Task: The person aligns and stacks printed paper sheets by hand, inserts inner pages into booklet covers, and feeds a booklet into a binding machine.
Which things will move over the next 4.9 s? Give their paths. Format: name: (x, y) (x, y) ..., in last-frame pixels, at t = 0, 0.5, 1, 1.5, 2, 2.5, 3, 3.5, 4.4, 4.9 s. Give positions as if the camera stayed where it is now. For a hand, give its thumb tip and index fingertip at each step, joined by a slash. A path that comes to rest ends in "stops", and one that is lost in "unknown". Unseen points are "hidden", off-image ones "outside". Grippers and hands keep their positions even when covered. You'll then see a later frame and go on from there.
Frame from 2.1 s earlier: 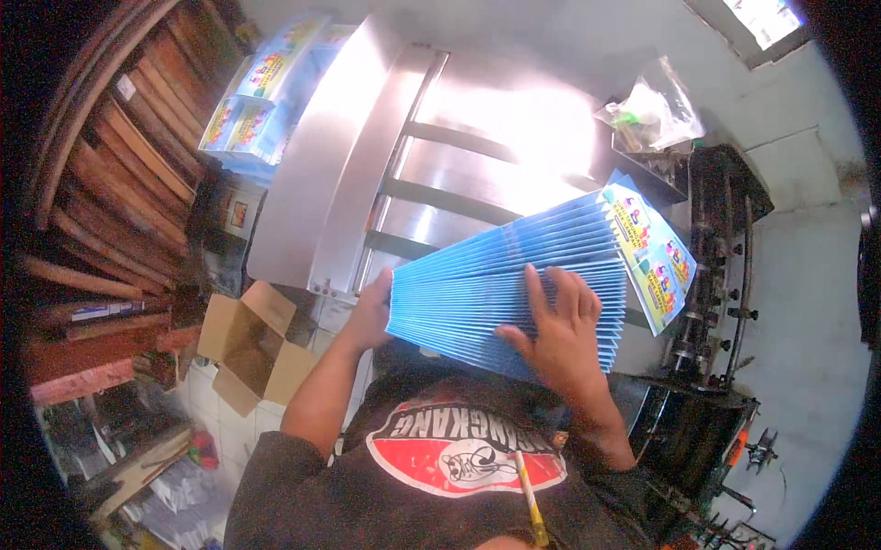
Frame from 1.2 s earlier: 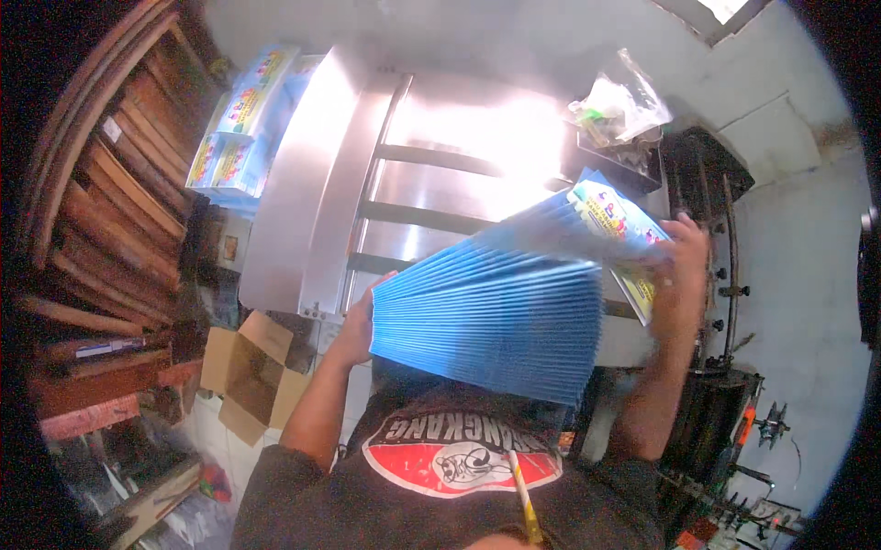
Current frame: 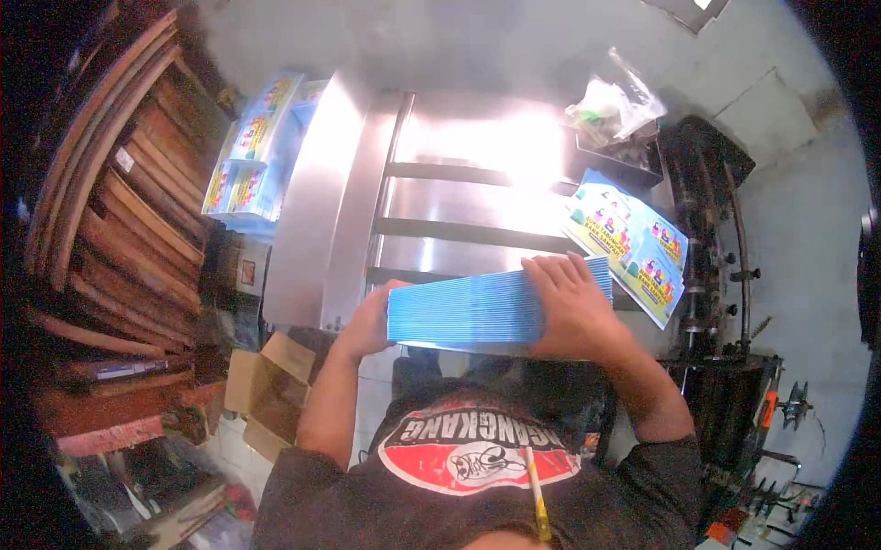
thick stack of blue booklets: (496, 308) (496, 298) (498, 302) (513, 299) (497, 300) (489, 319) (490, 323) (493, 318) (495, 316) (500, 299)
left hand: (414, 324)/(415, 295) (407, 334)/(400, 257) (468, 328)/(463, 276) (459, 327)/(460, 270) (418, 330)/(384, 259) (415, 352)/(384, 277) (422, 347)/(381, 273) (414, 341)/(392, 280) (421, 342)/(403, 277) (413, 325)/(396, 279)
right hand: (530, 344)/(531, 261) (525, 328)/(530, 280) (524, 330)/(529, 280) (571, 325)/(575, 279) (560, 349)/(603, 291) (547, 361)/(592, 309) (556, 350)/(594, 312) (566, 322)/(570, 318) (668, 268)/(673, 262) (616, 322)/(602, 267)

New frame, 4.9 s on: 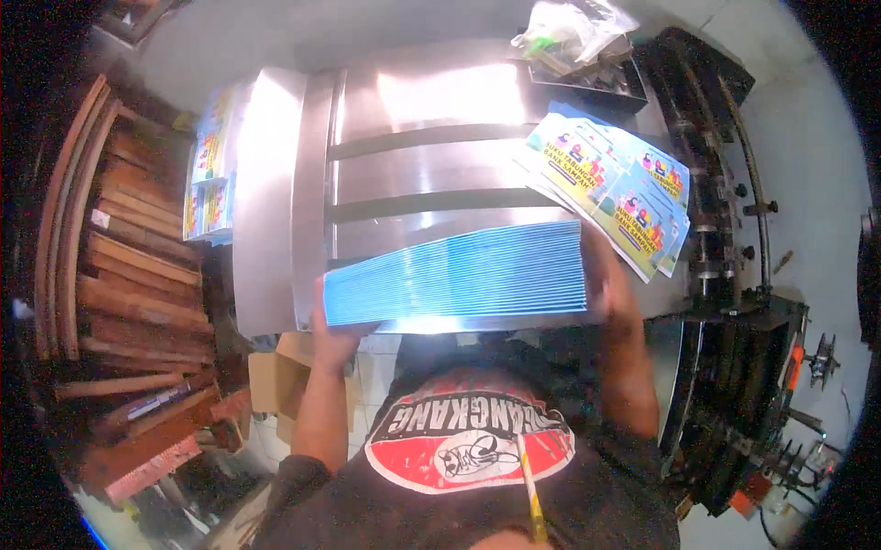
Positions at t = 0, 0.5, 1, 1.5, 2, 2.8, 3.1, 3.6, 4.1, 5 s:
thick stack of blue booklets: (457, 275) (448, 305) (449, 303) (450, 302) (438, 274) (535, 386) (566, 463) (604, 440) (605, 437) (620, 419)
left hand: (381, 313)/(351, 271) (388, 332)/(330, 266) (390, 334)/(335, 264) (386, 327)/(332, 264) (347, 292)/(334, 268) (509, 351)/(521, 335) (525, 441)/(527, 433) (561, 452)/(553, 441) (608, 427)/(612, 405) (609, 421)/(609, 408)
right hand: (594, 289)/(577, 218) (525, 349)/(571, 268) (524, 349)/(572, 265) (524, 347)/(575, 264) (502, 304)/(543, 248) (547, 421)/(555, 414) (586, 484)/(596, 477) (633, 432)/(639, 413) (621, 432)/(631, 409) (613, 423)/(629, 418)

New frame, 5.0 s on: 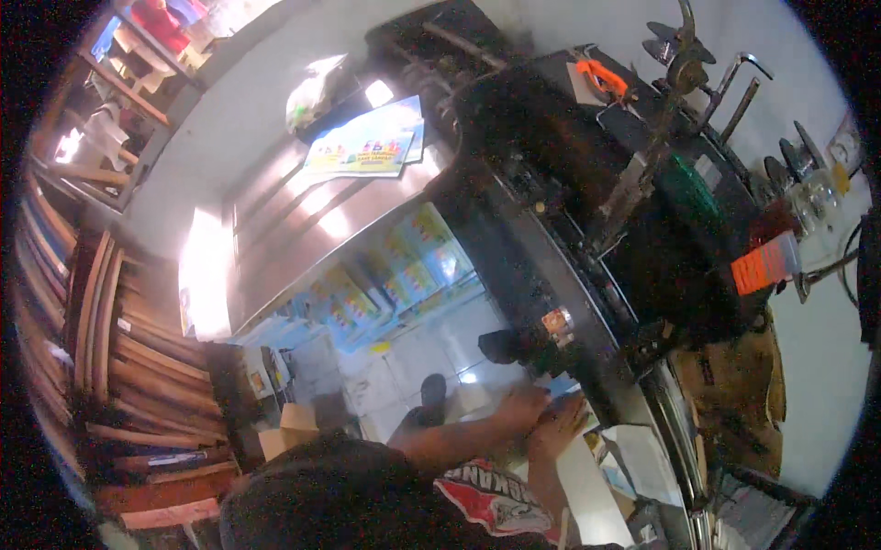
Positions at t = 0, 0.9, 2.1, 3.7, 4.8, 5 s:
thick stack of blue booklets: (553, 401) (529, 421) (532, 444) stops
thin bunch of blue booklets: (365, 142) (365, 142) (337, 139) (303, 207) (315, 206) (320, 203)
left hand: (545, 410)/(544, 396) (437, 289)/(437, 247) (309, 147)/(317, 123) (274, 228)/(268, 201) (281, 225)/(277, 206) (281, 217)/(278, 211)
right hand: (552, 410)/(570, 397) (573, 417)/(599, 409) (499, 367)/(520, 363) (354, 207)/(387, 164) (373, 197)/(394, 180) (374, 198)/(393, 185)

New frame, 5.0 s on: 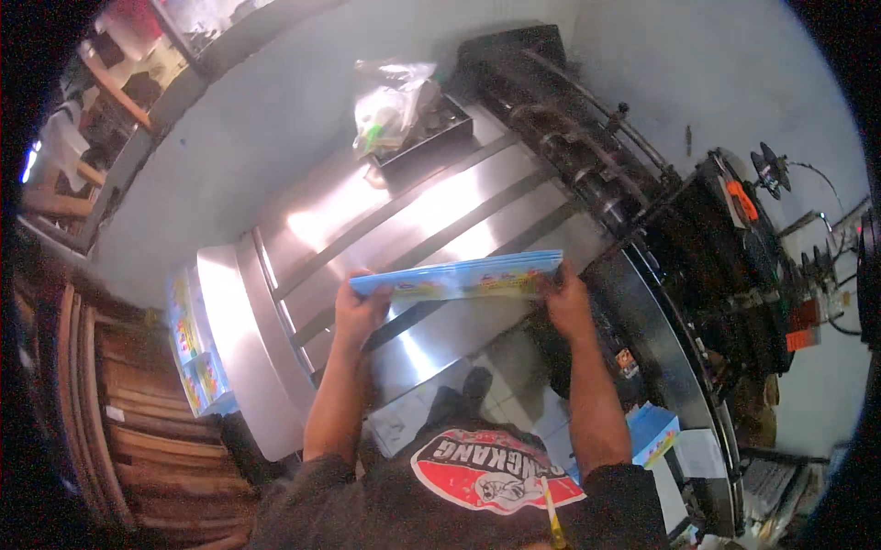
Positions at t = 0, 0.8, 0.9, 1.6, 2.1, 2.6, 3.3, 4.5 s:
thin bunch of blue booklets: (458, 276) (676, 473) (678, 497) (670, 531) (652, 524) (636, 507) (648, 485) (639, 509)
left hand: (389, 290)/(379, 279) (654, 468)/(653, 459) (666, 501)/(670, 494) (653, 523)/(657, 518) (641, 527)/(641, 520) (618, 508)/(619, 503) (627, 492)/(629, 480) (628, 521)/(638, 506)
right hand: (535, 277)/(547, 260) (707, 490)/(710, 477) (706, 500)/(705, 491) outside/(686, 539) (673, 539)/(681, 529) (654, 535)/(671, 526) (650, 541)/(653, 537) outside

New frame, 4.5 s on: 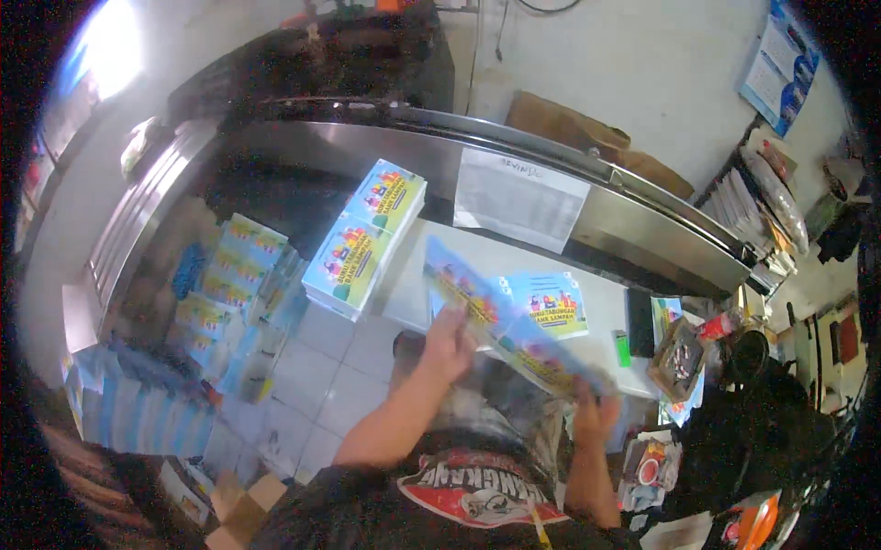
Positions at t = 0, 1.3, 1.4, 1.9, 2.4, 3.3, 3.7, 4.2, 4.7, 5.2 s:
blue and yellow booklet: (509, 320) (534, 50) (517, 86) (496, 146) (496, 146) (350, 131) (327, 132) (334, 137) (329, 131) (274, 166)
left hand: (463, 314)/(473, 293) (452, 391)/(455, 388) (449, 390)/(451, 385) (410, 411)/(413, 398) (283, 278)/(285, 276) (317, 140)/(319, 146) (297, 141)/(297, 140) (289, 141)/(293, 138) (296, 137)/(293, 136) (245, 207)/(239, 203)
right hand: (568, 396)/(583, 371) (595, 107)/(582, 75) (552, 114)/(539, 88) (537, 235)/(542, 217) (580, 336)/(591, 332) (583, 331)/(588, 339) (575, 331)/(587, 336) (578, 330)/(590, 333) (578, 336)/(583, 341) (574, 328)/(587, 332)

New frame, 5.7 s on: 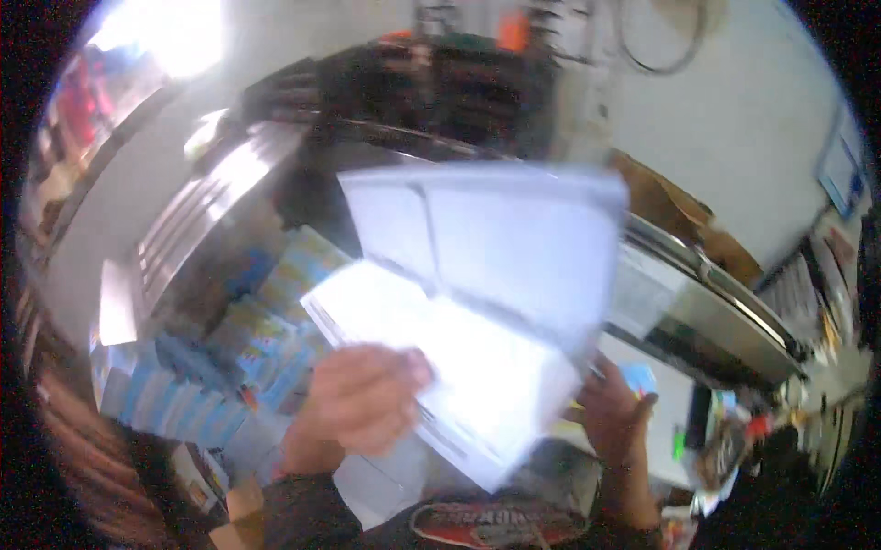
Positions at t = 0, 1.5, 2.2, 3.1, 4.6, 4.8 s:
blue and yellow booklet: (468, 309) (612, 442) (488, 351) (468, 311) (478, 317) (478, 317)
blue and yellow booklet: hidden hidden hidden hidden (658, 301) (594, 386)
left hand: (412, 397)/(408, 402) (568, 454)/(562, 439) (371, 368)/(371, 368) (456, 313)/(430, 297) (516, 324)/(493, 285) (551, 390)/(537, 318)
right hand: (645, 382)/(593, 352) (629, 464)/(624, 447) (639, 390)/(632, 386) (469, 324)/(501, 306) (684, 345)/(687, 315) (636, 405)/(619, 383)

